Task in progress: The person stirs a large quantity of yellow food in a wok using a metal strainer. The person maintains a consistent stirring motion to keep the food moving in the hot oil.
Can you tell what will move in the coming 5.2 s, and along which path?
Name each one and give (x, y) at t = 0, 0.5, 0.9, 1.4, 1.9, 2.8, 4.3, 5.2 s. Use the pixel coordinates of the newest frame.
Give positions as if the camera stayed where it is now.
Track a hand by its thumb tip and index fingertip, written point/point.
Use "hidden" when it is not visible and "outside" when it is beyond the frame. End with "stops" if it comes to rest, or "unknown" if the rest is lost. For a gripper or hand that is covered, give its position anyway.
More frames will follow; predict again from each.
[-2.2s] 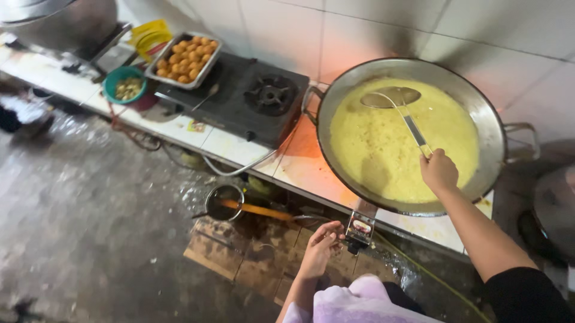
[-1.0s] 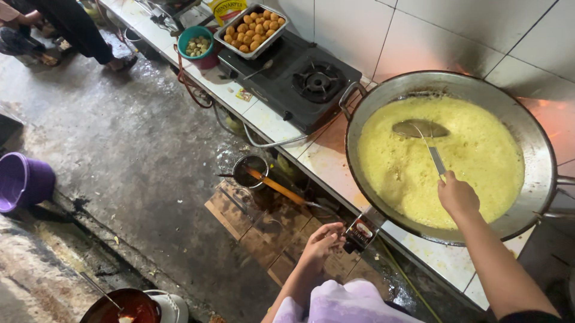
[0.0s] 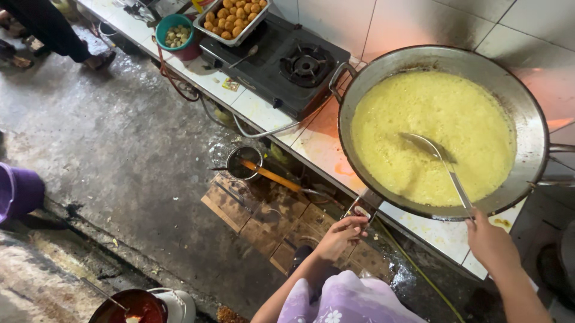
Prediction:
long-handled metal mesh strainer: (438, 156) (447, 183) (423, 181) (404, 158) (411, 133) (529, 139) (486, 193) (465, 195)
left hand: (359, 229)/(366, 221) (361, 231)/(369, 224) (360, 233)/(367, 226) (353, 234)/(360, 225) (354, 238)/(361, 230) (357, 239)/(366, 232) (395, 291)/(398, 277) (402, 294)/(406, 281)
right hand: (467, 222)/(475, 210) (502, 253)/(503, 247) (467, 248)/(466, 238) (425, 220)/(430, 210) (438, 180)/(445, 181) (531, 210)/(531, 205) (495, 219)/(487, 222) (490, 251)/(484, 252)

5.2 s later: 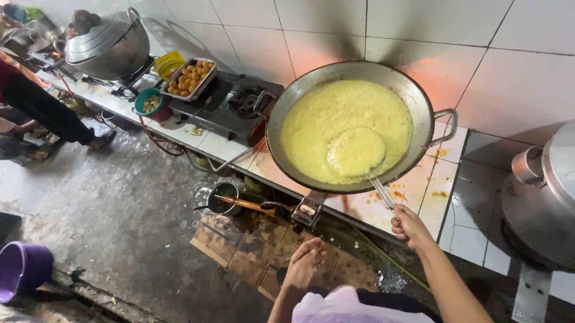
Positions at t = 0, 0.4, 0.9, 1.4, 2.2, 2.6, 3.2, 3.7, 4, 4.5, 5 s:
long-handled metal mesh strainer: (365, 165) (375, 163) (377, 165) (374, 165) (356, 162) (344, 160) (336, 168) (339, 156) (351, 147) (373, 131) (364, 139)
left hand: (314, 251)/(318, 241) (314, 258)/(319, 247) (315, 262)/(319, 250) (312, 265)/(317, 254) (310, 265)/(314, 254) (310, 262)/(314, 252) (308, 257)/(312, 248) (305, 258)/(309, 247) (302, 259)/(305, 249) stops
right hand: (396, 208)/(392, 211) (397, 217)/(392, 216) (400, 224)/(394, 222) (401, 228)/(398, 223) (399, 224)/(398, 214) (401, 221)/(397, 207) (390, 217)/(385, 206) (404, 187)/(396, 180) (416, 174)/(409, 168) (436, 167)/(430, 157) (393, 172)/(408, 174)

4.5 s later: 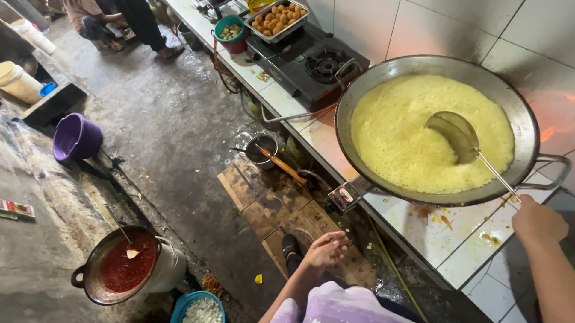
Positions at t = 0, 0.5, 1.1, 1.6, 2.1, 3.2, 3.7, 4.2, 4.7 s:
long-handled metal mesh strainer: (465, 144) (449, 149) (441, 110) (427, 104) (423, 110) (437, 161) (439, 181) (450, 187) (429, 173)
left hand: (336, 241)/(342, 234) (337, 241)/(343, 233) (329, 240)/(334, 234) (314, 243)/(318, 234) (313, 244)/(317, 234) (344, 234)/(352, 226) (343, 233)/(348, 225) (340, 235)/(347, 228) (328, 242)/(333, 234)
right hand: (526, 210)/(522, 197) (470, 196)/(484, 205) (460, 154)/(473, 161) (440, 144)/(446, 132) (439, 144)/(435, 137) (458, 219)/(451, 199) (462, 246)/(453, 224) (485, 261)/(479, 238) (451, 233)/(448, 213)

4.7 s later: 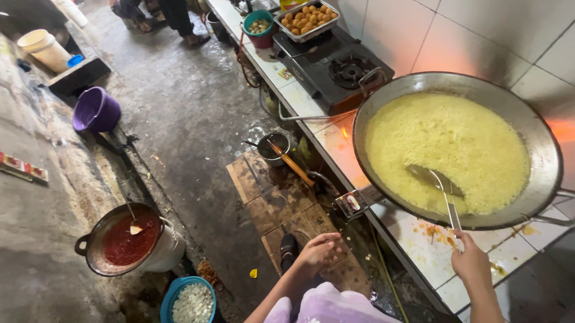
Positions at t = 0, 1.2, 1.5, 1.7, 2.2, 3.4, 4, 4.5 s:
long-handled metal mesh strainer: (441, 188) (444, 191) (439, 194) (436, 192) (410, 176) (474, 161) (536, 167) (501, 177)
left hand: (331, 243)/(337, 235) (343, 242)/(350, 234) (339, 241)/(347, 234) (338, 242)/(344, 235) (329, 245)/(334, 238) stops
right hand: (456, 250)/(456, 230) (479, 260)/(477, 243) (483, 267)/(481, 248) (473, 263)/(471, 244) (429, 234)/(430, 217) (491, 232)/(494, 217) (526, 229)/(533, 213) (494, 224)/(501, 209)

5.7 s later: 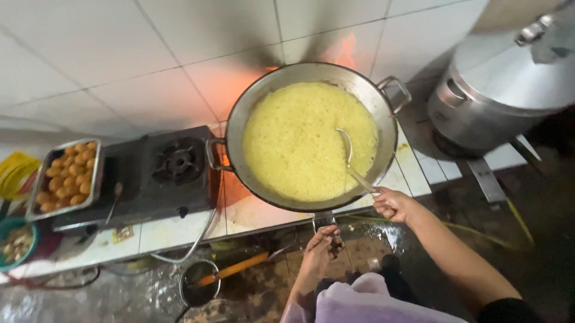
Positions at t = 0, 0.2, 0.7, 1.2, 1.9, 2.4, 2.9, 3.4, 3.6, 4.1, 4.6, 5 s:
long-handled metal mesh strainer: (348, 161) (344, 165) (342, 177) (341, 176) (366, 164) (367, 161) (352, 169) (323, 181) (324, 177) (308, 181) (327, 161) (344, 140)
left hand: (329, 237)/(332, 228) (330, 242)/(335, 233) (328, 246)/(336, 238) (334, 250)/(341, 241) (330, 249)/(337, 241) (327, 245)/(335, 237) (326, 245)/(333, 238) (325, 245)/(333, 238) (324, 244)/(332, 238) (321, 246)/(330, 238) (315, 248)/(323, 241) (314, 240)/(321, 232)
right hand: (374, 198)/(370, 190) (369, 208)/(367, 202) (370, 224)/(367, 218) (382, 240)/(377, 231) (389, 238)/(389, 227) (387, 240)/(387, 227) (399, 246)/(396, 231) (401, 229)/(390, 213) (406, 225)/(395, 210) (373, 233)/(364, 215) (379, 215)/(376, 205) (367, 229)/(365, 222)

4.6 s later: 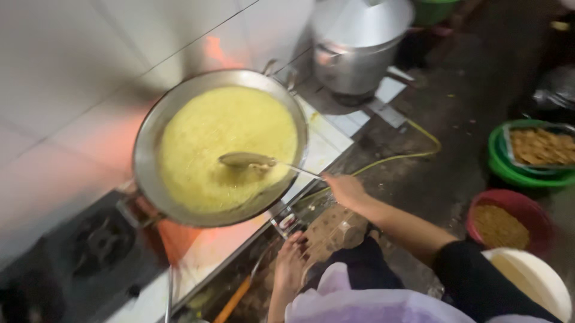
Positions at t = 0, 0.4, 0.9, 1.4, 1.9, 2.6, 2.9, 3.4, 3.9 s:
long-handled metal mesh strainer: (263, 161) (267, 134) (289, 145) (288, 149) (275, 147) (257, 154) (274, 144) (248, 160) (240, 160)
left hand: (296, 245)/(298, 234) (291, 238)/(293, 228) (309, 234)/(315, 224) (307, 220)/(313, 214) (302, 215)/(307, 211) (310, 227)/(311, 219) (308, 224)/(309, 212) (290, 231)/(290, 222) (287, 241)/(286, 232)
right hand: (331, 183)/(324, 176) (328, 200)/(323, 195) (326, 216)/(322, 218) (318, 219)/(311, 215) (320, 215)/(311, 226) (311, 219)/(307, 233) (313, 207)/(309, 217) (297, 195)/(293, 191) (299, 173)/(294, 169)

